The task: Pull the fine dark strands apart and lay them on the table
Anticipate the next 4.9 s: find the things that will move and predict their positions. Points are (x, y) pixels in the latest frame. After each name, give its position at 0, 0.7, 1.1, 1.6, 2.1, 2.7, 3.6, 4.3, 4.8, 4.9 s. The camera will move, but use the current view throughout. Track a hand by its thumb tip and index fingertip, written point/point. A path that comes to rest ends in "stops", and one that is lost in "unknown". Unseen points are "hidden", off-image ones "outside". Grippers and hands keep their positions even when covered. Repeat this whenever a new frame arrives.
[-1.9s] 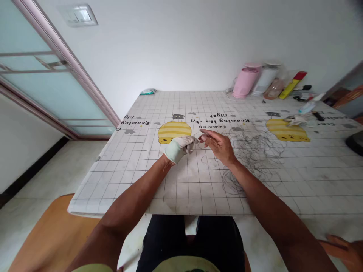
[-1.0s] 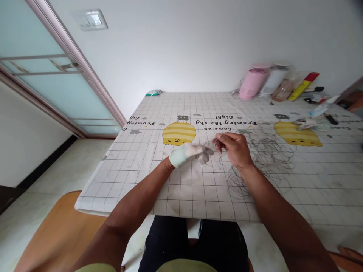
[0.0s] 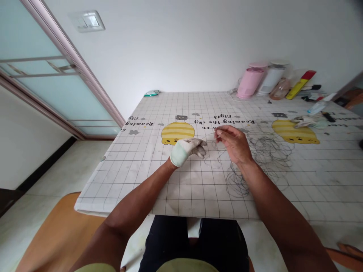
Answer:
left hand: (202, 140)/(205, 146) (197, 140)/(194, 128) (196, 141)/(196, 137) (194, 141)/(196, 144) (190, 143)/(194, 143) (198, 141)/(198, 148) (199, 138)/(202, 141) (200, 144)/(200, 149) (199, 143)/(199, 147) (197, 142)/(198, 146)
right hand: (219, 132)/(216, 131) (211, 143)/(202, 144) (209, 145)/(202, 146) (207, 143)/(202, 141) (201, 143)/(206, 152) (206, 140)/(202, 139) (204, 143)/(201, 145) (205, 149)/(202, 149) (207, 147)/(202, 145) (210, 145)/(202, 142)

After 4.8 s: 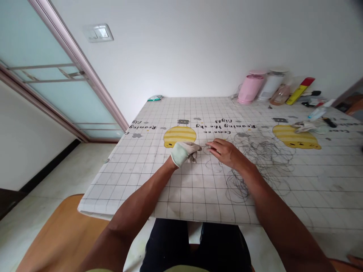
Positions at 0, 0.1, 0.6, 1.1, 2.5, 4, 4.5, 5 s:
tangle of fine dark strands: (258, 163) (259, 164) (259, 166) (259, 167) (259, 165) (244, 164) stops
left hand: (201, 147)/(201, 150) (199, 145)/(200, 149) (197, 143)/(198, 148) (197, 143)/(199, 148) (198, 142)/(200, 143) unknown
right hand: (209, 150)/(204, 148) (211, 149)/(204, 146) (216, 146)/(209, 144) (218, 146)/(210, 140) (209, 144)/(211, 150) (152, 114)/(156, 116) (143, 113)/(147, 114) (160, 112)/(163, 113)

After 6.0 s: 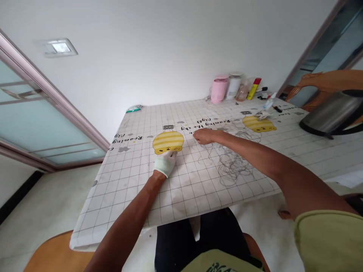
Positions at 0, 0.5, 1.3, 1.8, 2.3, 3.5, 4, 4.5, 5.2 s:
tangle of fine dark strands: (231, 159) (231, 159) (239, 151) stops
left hand: (175, 152)/(175, 159) (171, 149)/(173, 153) (175, 148)/(175, 146) (180, 136)/(183, 138) (176, 135)/(179, 138) (184, 142)/(185, 140) (182, 143)/(182, 148) (186, 153)/(182, 157) (183, 152)/(181, 155)

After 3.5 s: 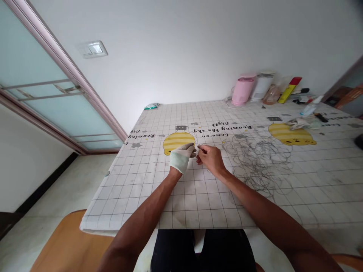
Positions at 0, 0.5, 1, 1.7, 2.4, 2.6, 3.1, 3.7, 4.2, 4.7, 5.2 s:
tangle of fine dark strands: (260, 165) (259, 163) (256, 165) (259, 165) (261, 165) (261, 165) (261, 168) (257, 168) (257, 168) (252, 168) (253, 169)
left hand: (193, 147)/(195, 145) (190, 147)/(190, 153) (194, 159)/(189, 163) (191, 158)/(187, 160) (189, 155)/(188, 158) (190, 155)/(187, 158) (183, 142)/(184, 145) (193, 148)/(192, 151) (184, 141)/(189, 144) unknown
right hand: (198, 152)/(195, 150) (200, 151)/(196, 144) (200, 158)/(197, 161) (202, 155)/(206, 160) (208, 152)/(207, 158) (208, 151)/(207, 156) (207, 145)/(207, 151) (199, 153)/(204, 162) (200, 154)/(208, 161) (200, 157)/(207, 162) (200, 157)/(207, 163)

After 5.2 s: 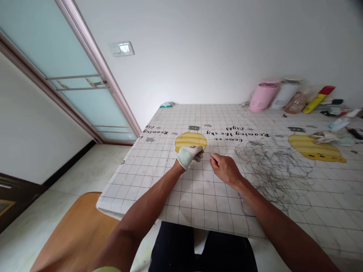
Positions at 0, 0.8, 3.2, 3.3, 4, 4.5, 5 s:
tangle of fine dark strands: (272, 175) (256, 179) (268, 180) (268, 180) (268, 180) (275, 175) (271, 174)
left hand: (202, 146)/(202, 151) (183, 151)/(184, 156) (181, 150)/(183, 151) (181, 150)/(182, 151) (180, 148)/(181, 152) (201, 140)/(204, 143) (205, 150)/(204, 156)
right hand: (212, 158)/(218, 165) (186, 132)/(190, 136) outside (194, 253)/(192, 240) (223, 141)/(221, 142) (227, 135)/(227, 137) (219, 145)/(217, 142)

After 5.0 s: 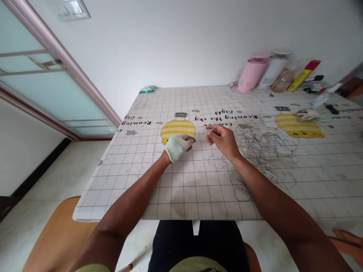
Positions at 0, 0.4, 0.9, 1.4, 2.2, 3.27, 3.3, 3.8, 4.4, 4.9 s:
left hand: (194, 139)/(193, 146) (189, 141)/(192, 145) (183, 132)/(185, 130) (196, 137)/(198, 141) (190, 139)/(193, 143) (193, 149)/(194, 155) (194, 150)/(194, 155) (199, 155)/(198, 159) (194, 141)/(197, 147) (197, 142)/(199, 149)
right hand: (208, 132)/(206, 130) (207, 137)/(202, 134) (205, 141)/(203, 137) (205, 136)/(203, 131) (203, 140)/(201, 140) (208, 133)/(209, 139) (209, 133)/(209, 140) (209, 132)/(211, 142) (211, 129)/(210, 139) (204, 132)/(201, 136)

